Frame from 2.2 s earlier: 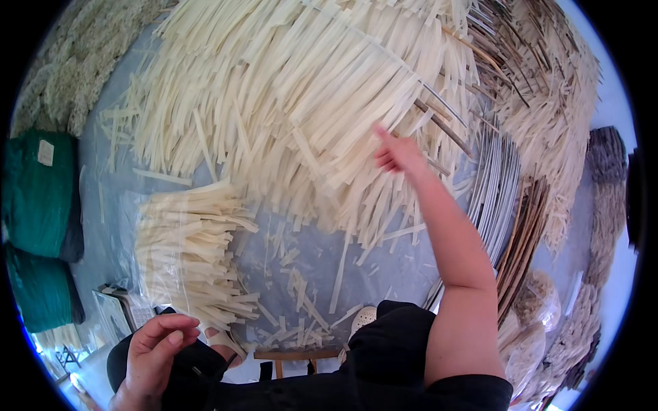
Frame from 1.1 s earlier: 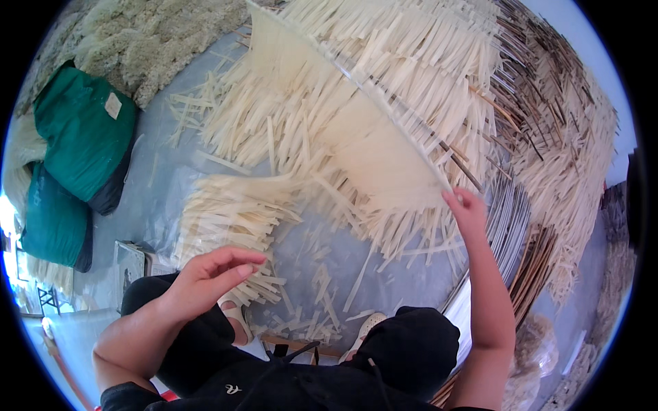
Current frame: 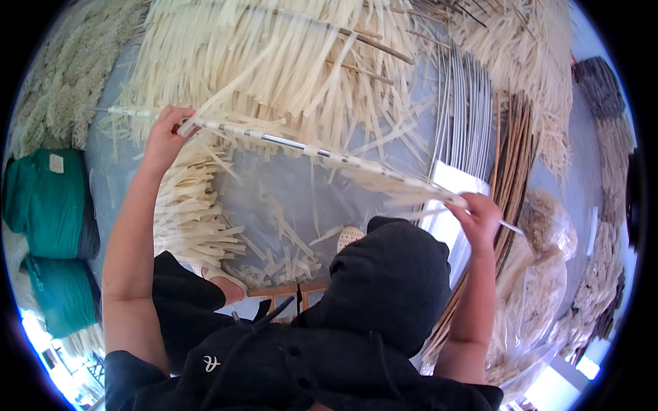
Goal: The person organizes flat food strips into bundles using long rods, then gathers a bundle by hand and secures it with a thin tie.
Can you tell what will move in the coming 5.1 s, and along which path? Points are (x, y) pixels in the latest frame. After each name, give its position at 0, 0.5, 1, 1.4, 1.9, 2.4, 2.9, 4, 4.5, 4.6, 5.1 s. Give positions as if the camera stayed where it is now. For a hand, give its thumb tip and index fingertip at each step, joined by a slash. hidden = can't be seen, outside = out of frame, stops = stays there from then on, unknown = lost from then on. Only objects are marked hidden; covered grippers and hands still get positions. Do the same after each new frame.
long silver metal rod: (308, 150) (310, 169) (305, 147) (283, 142) (264, 140) (256, 133) (293, 144) (247, 152) (300, 170) (307, 170) (332, 177)
bundle of flat pale noodle strips: (314, 159) (330, 178) (329, 164) (290, 159) (281, 151) (282, 153) (321, 164) (282, 167) (291, 192) (292, 187) (276, 184)
left hand: (197, 129)/(195, 116) (230, 156)/(235, 144) (215, 139)/(217, 129) (250, 150)/(254, 138) (279, 157)/(285, 142) (130, 116)/(143, 108) (176, 121)/(200, 113) (174, 137)/(219, 127) (248, 165)/(241, 168) (246, 157)/(237, 153) (345, 188)/(349, 177)
right hand: (448, 206)/(458, 198) (415, 208)/(428, 194) (473, 182)/(454, 170) (446, 179)/(437, 171) (451, 172)/(441, 166) (461, 175)/(454, 168) (475, 189)/(470, 178) (396, 155)/(367, 158) (363, 179)/(366, 185) (374, 178)/(381, 176) (376, 193)/(387, 193)

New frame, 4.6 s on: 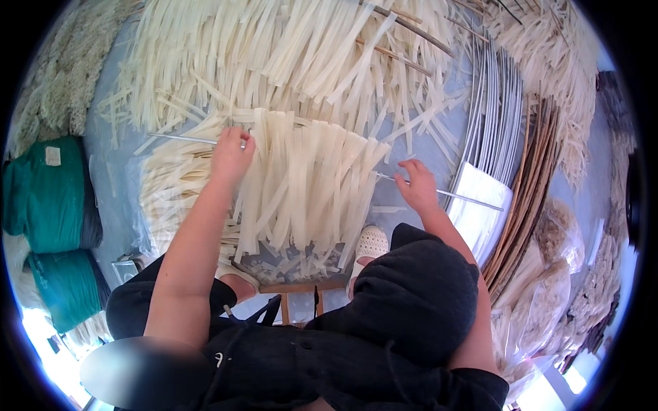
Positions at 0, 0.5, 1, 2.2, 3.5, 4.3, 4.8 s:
long silver metal rod: (325, 162) (358, 175) (409, 184) (506, 223) (473, 176) (444, 189) (441, 180)
bundle of flat pale noodle strips: (306, 180) (289, 180) (286, 168) (276, 173) (296, 177) stops
left hand: (255, 144)/(244, 139) (367, 187)/(372, 175) (353, 168)/(357, 162) (316, 165)/(317, 152) (188, 43)/(194, 33) (419, 86)/(421, 68) (216, 207)/(224, 189)
right hand: (396, 174)/(402, 171) (401, 195)/(412, 195) (483, 224)/(492, 227) (557, 263)/(560, 255) (499, 329)/(498, 321) (421, 262)/(413, 265) (418, 231)/(428, 221)

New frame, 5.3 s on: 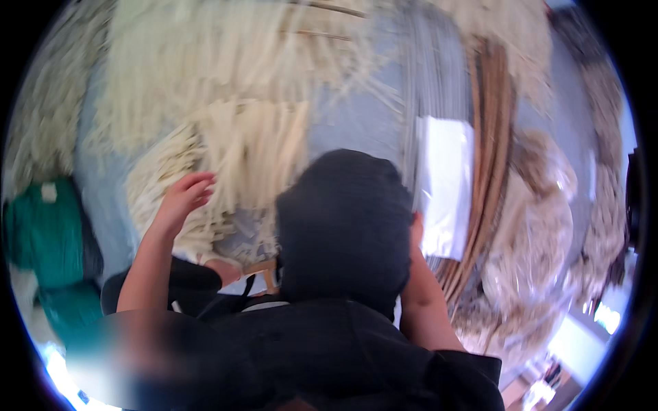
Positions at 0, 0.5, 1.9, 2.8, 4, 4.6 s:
bundle of flat pale noodle strips: (257, 154) (257, 154) (270, 166) (266, 164) (265, 185) (264, 198)
left hand: (203, 180)/(210, 174) (219, 142)/(202, 140) (207, 120)/(210, 118) (241, 149)/(226, 155) (248, 173)/(227, 166) (108, 187)/(116, 163)
right hand: (407, 219)/(414, 211) (360, 152)/(368, 140) (318, 153)/(323, 151) (312, 144)/(318, 146) (343, 184)/(350, 173) (363, 162)/(362, 153)

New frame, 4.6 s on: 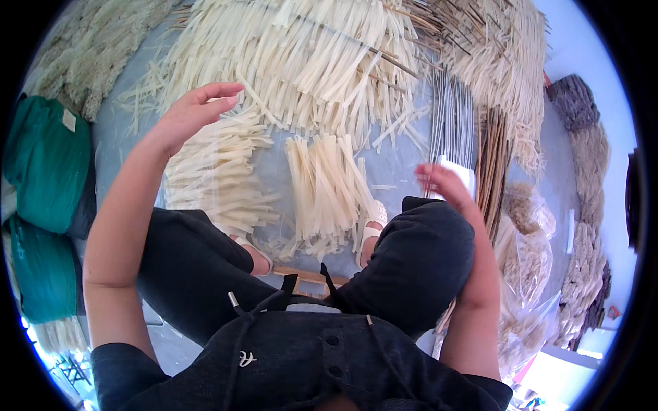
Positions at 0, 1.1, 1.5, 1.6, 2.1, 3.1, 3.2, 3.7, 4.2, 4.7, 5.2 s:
bundle of flat pale noodle strips: (327, 190) (327, 190) (327, 190) (327, 190) (327, 190) (310, 206) (307, 206) (308, 209) (315, 209) (312, 209) (316, 202)
single flat noodle strip: hidden hidden hidden hidden hidden (355, 166) (355, 166) (351, 158) (392, 140) (339, 173) (315, 161)
left hand: (238, 106)/(243, 94) (252, 194)/(260, 172) (250, 195)/(258, 174) (249, 195)/(258, 174) (300, 173)/(298, 158) (300, 192)/(279, 186) (298, 193)/(279, 188) (297, 197)/(278, 189) (300, 197)/(278, 190) (305, 195)/(279, 190) (310, 180)/(311, 187)
right hand: (427, 170)/(420, 169) (409, 155)/(405, 135) (409, 151)/(405, 131) (409, 150)/(405, 131) (373, 139)/(375, 133) (339, 190)/(342, 184) (349, 189)/(356, 183) (339, 171)/(347, 163) (394, 138)/(397, 138) (339, 187)/(338, 186) (309, 182)/(328, 169)

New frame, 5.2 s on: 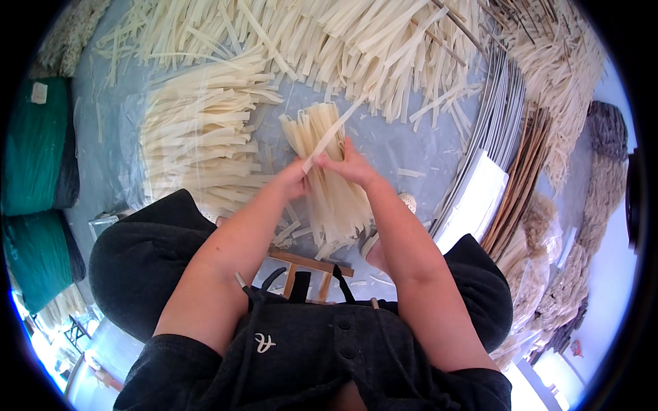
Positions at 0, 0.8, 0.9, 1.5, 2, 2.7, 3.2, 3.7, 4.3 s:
bundle of flat pale noodle strips: (327, 175) (323, 177) (324, 178) (325, 177) (327, 179) (316, 172) (322, 178) (344, 156) (292, 100)
single flat noodle strip: (334, 130) (342, 136) (344, 136) (339, 143) (349, 135) hidden hidden hidden hidden
left hand: (324, 155)/(323, 159) (332, 153)/(327, 164) (333, 152)/(325, 165) (331, 165)/(309, 182) (321, 165)/(315, 165) (304, 198)/(292, 180) (328, 204)/(323, 182) (326, 186)/(333, 158) (233, 152)/(261, 121)
right hand: (322, 157)/(348, 137) (305, 194)/(338, 145) (307, 191)/(341, 145) (311, 179)/(341, 144) (308, 180)/(342, 143) (308, 179)/(342, 137) (308, 181)/(337, 138) (339, 154)/(360, 123) (277, 107)/(293, 67)

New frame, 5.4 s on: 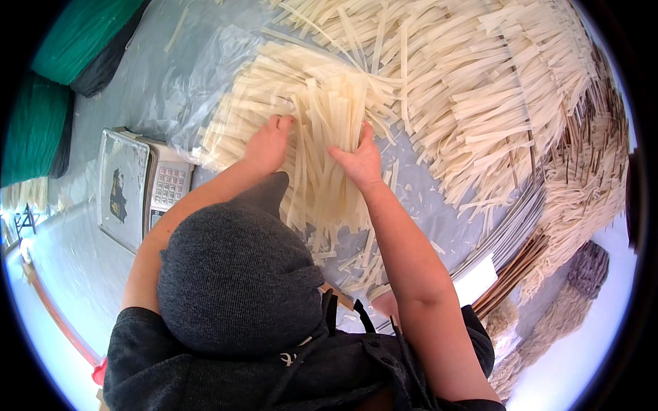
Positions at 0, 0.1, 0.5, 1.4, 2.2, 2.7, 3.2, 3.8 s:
bundle of flat pale noodle strips: (329, 149) (330, 149) (321, 156) (302, 152) (311, 161) (300, 170) (281, 170) (281, 170)
clear plastic bag of noodle strips: (257, 108) (258, 108) (265, 110) (279, 115) (273, 117) (269, 121) (269, 129) (269, 129)
left hand: (282, 143)/(287, 118) (277, 137)/(281, 122) (252, 116)/(256, 106) (246, 106)/(249, 99) (283, 130)/(283, 104) (285, 134)/(295, 120) (221, 81)/(214, 65) (182, 81)/(179, 94)
right hand: (333, 148)/(366, 121) (332, 149)/(366, 123) (324, 154)/(357, 122) (297, 173)/(315, 129) (284, 164)/(288, 130) (347, 159)/(355, 153) (364, 196)/(363, 197) (368, 169)/(363, 173)

